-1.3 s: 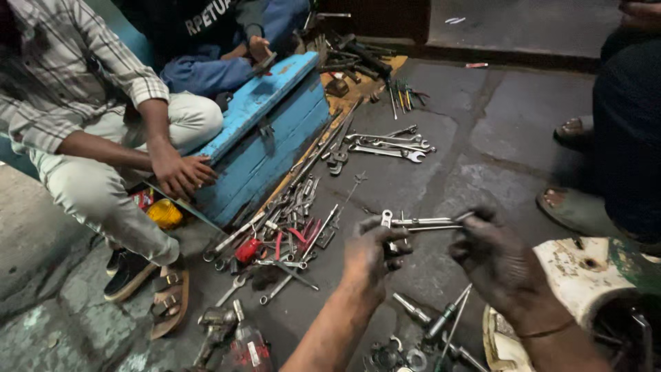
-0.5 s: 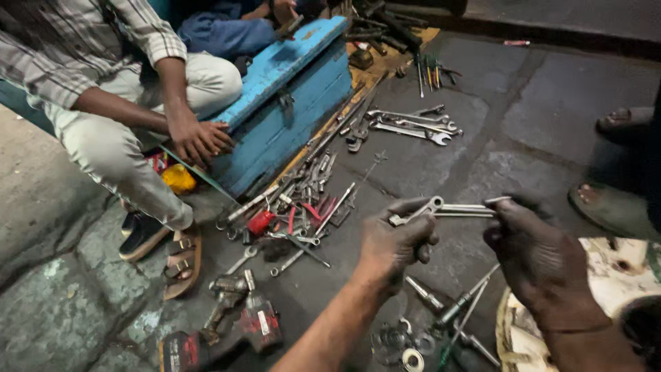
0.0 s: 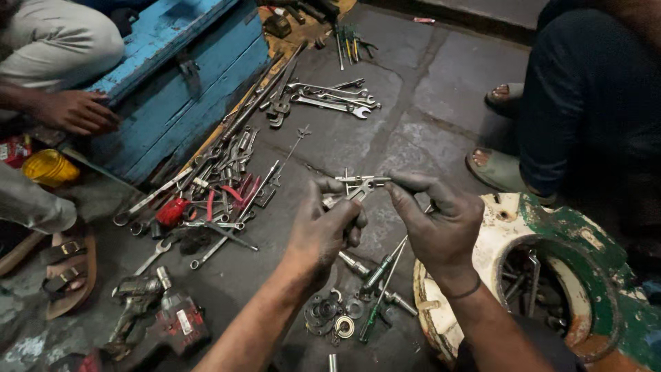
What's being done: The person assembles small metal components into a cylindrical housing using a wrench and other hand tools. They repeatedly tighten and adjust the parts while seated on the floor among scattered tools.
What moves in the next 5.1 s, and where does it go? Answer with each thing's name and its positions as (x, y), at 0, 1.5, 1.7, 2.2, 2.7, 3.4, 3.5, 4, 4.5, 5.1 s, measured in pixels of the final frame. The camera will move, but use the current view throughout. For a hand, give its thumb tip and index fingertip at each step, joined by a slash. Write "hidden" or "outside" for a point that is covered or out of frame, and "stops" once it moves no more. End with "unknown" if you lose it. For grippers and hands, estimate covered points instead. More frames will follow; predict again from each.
small metal connecting link with ring end: (352, 194) (351, 179) (350, 178) (357, 177) (350, 176) (336, 184) (337, 180) (349, 184) (280, 164) (323, 169)
small dark metal pin: (381, 181) (373, 167) (370, 167) (376, 165) (373, 166) hidden hidden hidden (375, 166) (376, 153)
left hand: (356, 202)/(342, 191) (364, 189)/(366, 172) (365, 187)/(366, 167) (369, 188)/(371, 170) (358, 190)/(356, 167) (344, 196)/(331, 173) (348, 192)/(334, 171) (346, 188)/(353, 197) (268, 156)/(285, 168) (325, 172)/(341, 163)
right hand: (392, 185)/(397, 174) (385, 172)/(385, 162) (381, 169)/(381, 162) (386, 166)/(387, 159) (381, 172)/(386, 156) (358, 170)/(355, 170) (371, 165)/(362, 163) (371, 179)/(360, 169) (384, 172)/(375, 169) (387, 159)/(377, 156)

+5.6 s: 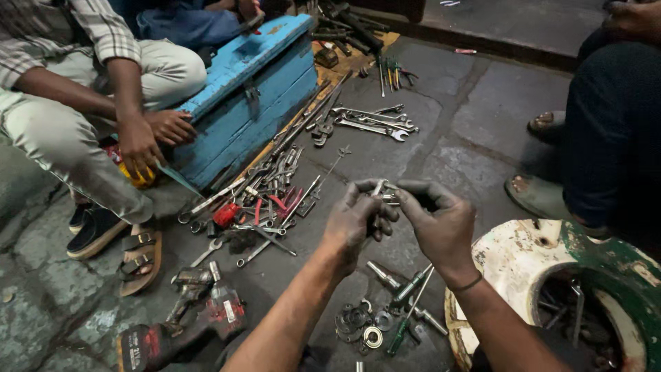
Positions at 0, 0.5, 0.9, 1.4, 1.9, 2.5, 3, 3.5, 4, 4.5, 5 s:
small metal connecting link with ring end: (377, 191) (373, 209) (390, 211) (379, 198) (375, 208) (383, 212) (367, 201) (356, 207) (380, 218) (396, 207) (387, 207)
small dark metal pin: (391, 188) (388, 200) (395, 199) (403, 199) (394, 200) hidden hidden hidden hidden hidden (409, 201)
left hand: (378, 199)/(381, 186) (380, 216)/(378, 201) (378, 212)/(378, 202) (371, 203)/(383, 191) (384, 213)/(381, 197) (390, 221)/(391, 200) (358, 198)/(374, 189) (351, 199)/(359, 190) (384, 199)/(393, 210) (393, 198)/(404, 199) (398, 206)/(396, 196)
right hand: (402, 194)/(400, 185) (395, 204)/(394, 197) (407, 205)/(393, 197) (414, 202)/(409, 197) (405, 209)/(405, 203) (403, 209)/(407, 204) unknown

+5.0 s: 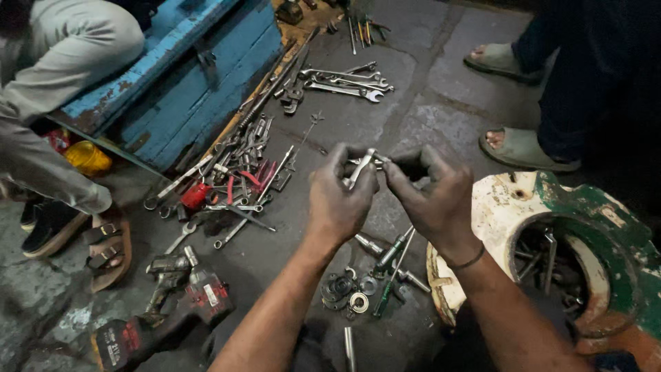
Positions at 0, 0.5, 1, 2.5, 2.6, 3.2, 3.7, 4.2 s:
small metal connecting link with ring end: (359, 168) (369, 177) (368, 177) (355, 178) (352, 179) (366, 190) (370, 187) (365, 173)
small dark metal pin: (382, 159) hidden hidden (375, 171) (374, 170) hidden hidden (398, 164)
left hand: (371, 166)/(368, 155) (383, 180)/(382, 162) (362, 162)/(379, 152) (364, 184)/(358, 165) (365, 183)/(358, 165) (382, 196)/(378, 173) (365, 172)/(382, 174) (366, 171)/(371, 160)
right hand: (392, 166)/(396, 165) (391, 167)/(382, 157) (394, 172)/(377, 167) (388, 179)/(381, 176) (389, 178)/(381, 175) (394, 179)/(382, 168) (399, 181)/(390, 170) (405, 172)/(405, 166)

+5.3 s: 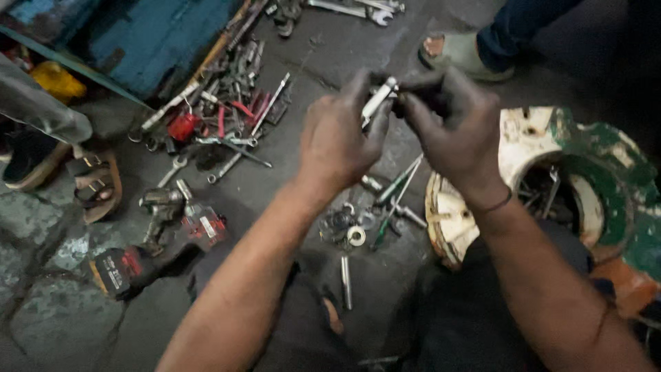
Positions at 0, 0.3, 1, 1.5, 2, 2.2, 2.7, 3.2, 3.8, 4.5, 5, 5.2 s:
small metal connecting link with ring end: (377, 100) (380, 119) (410, 150) hidden hidden hidden hidden (419, 105) (389, 117) (464, 66) (384, 93) (370, 98)
steel cylinder with cross hole: (346, 282) (346, 282) (346, 282) (346, 282) (346, 282) (362, 277) (428, 148) (388, 131) (303, 110) (298, 81) (298, 68) (302, 64)
left hand: (388, 108)/(378, 84) (395, 126)/(389, 87) (430, 165)/(416, 79) (372, 217)/(361, 206) (366, 275)/(341, 264) (379, 266)/(356, 258) (432, 171)/(431, 141) (380, 90)/(404, 110) (301, 81)/(307, 94) (286, 62)/(307, 71) (306, 56)/(318, 67) (297, 46)/(321, 61)
right hand: (405, 97)/(410, 88) (404, 107)/(403, 88) (446, 119)/(421, 108) (551, 77)/(534, 94) (531, 101)/(535, 121) (525, 90)/(522, 101) (490, 76)/(478, 69) (429, 91)/(414, 89) (404, 92)/(394, 106) (493, 35)/(467, 49) (391, 107)/(381, 89) (378, 116)/(381, 97)

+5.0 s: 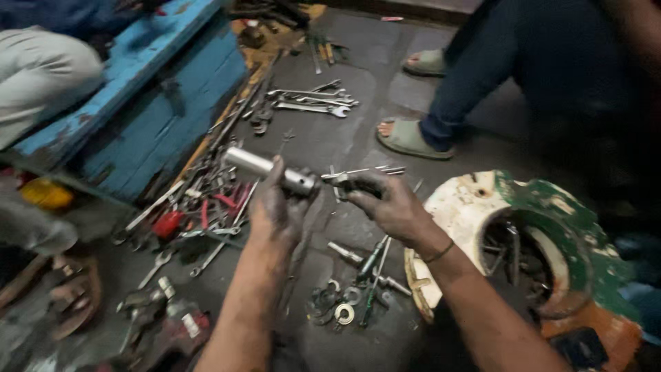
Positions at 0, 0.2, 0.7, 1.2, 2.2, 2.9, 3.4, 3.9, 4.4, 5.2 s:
small metal connecting link with ring end: (343, 185) (331, 191) (322, 206) (318, 213) (326, 217) (337, 214) (338, 219) (333, 222) (337, 218) (343, 212)
steel cylinder with cross hole: (272, 170) (273, 169) (275, 169) (281, 174) (295, 168) (302, 155) (311, 160) (310, 156) (312, 160) (312, 163)
left hand: (277, 162)/(289, 168) (269, 156)/(291, 163) (274, 160)/(292, 163) (273, 165)/(293, 168) (293, 159)/(310, 162) (304, 145)/(323, 143) (319, 156)/(324, 165) (320, 160)/(325, 165) (316, 170)/(319, 178) (327, 176)/(323, 176)
right hand: (350, 196)/(341, 182) (340, 205)/(340, 189) (332, 210)/(331, 204) (342, 199)/(344, 197) (342, 193)/(339, 186) (342, 189)/(340, 179) (341, 191)/(337, 182) (341, 193)/(338, 183) (342, 199)/(335, 186) (349, 186)/(347, 179)

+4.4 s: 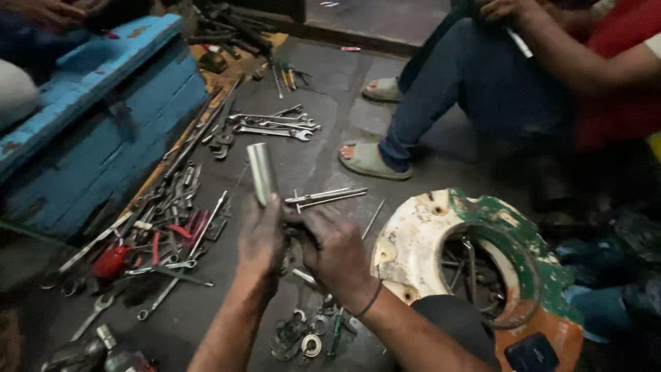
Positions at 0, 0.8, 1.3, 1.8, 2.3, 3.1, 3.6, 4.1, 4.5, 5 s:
small metal connecting link with ring end: (296, 246) (302, 240) (305, 231) (306, 232) (306, 224) hidden hidden hidden hidden hidden
steel cylinder with cross hole: (266, 189) (269, 191) (256, 200) (252, 199) (242, 204) (254, 206) stops
left hand: (272, 198)/(276, 206) (285, 204)/(282, 203) (278, 198)/(278, 203) (294, 200)/(288, 201) (281, 195)/(284, 215) (283, 197)/(293, 207) (287, 199)/(292, 212) (286, 200)/(291, 209) (280, 197)/(288, 207) (280, 194)/(289, 213)
right hand: (299, 228)/(291, 214) (307, 213)/(305, 206) (293, 237)/(293, 210) (307, 239)/(290, 219) (307, 225)/(304, 212) (315, 219)/(314, 210) (314, 222)/(311, 213) (315, 216)/(311, 209) (310, 213)/(310, 212) (315, 208)/(314, 207)

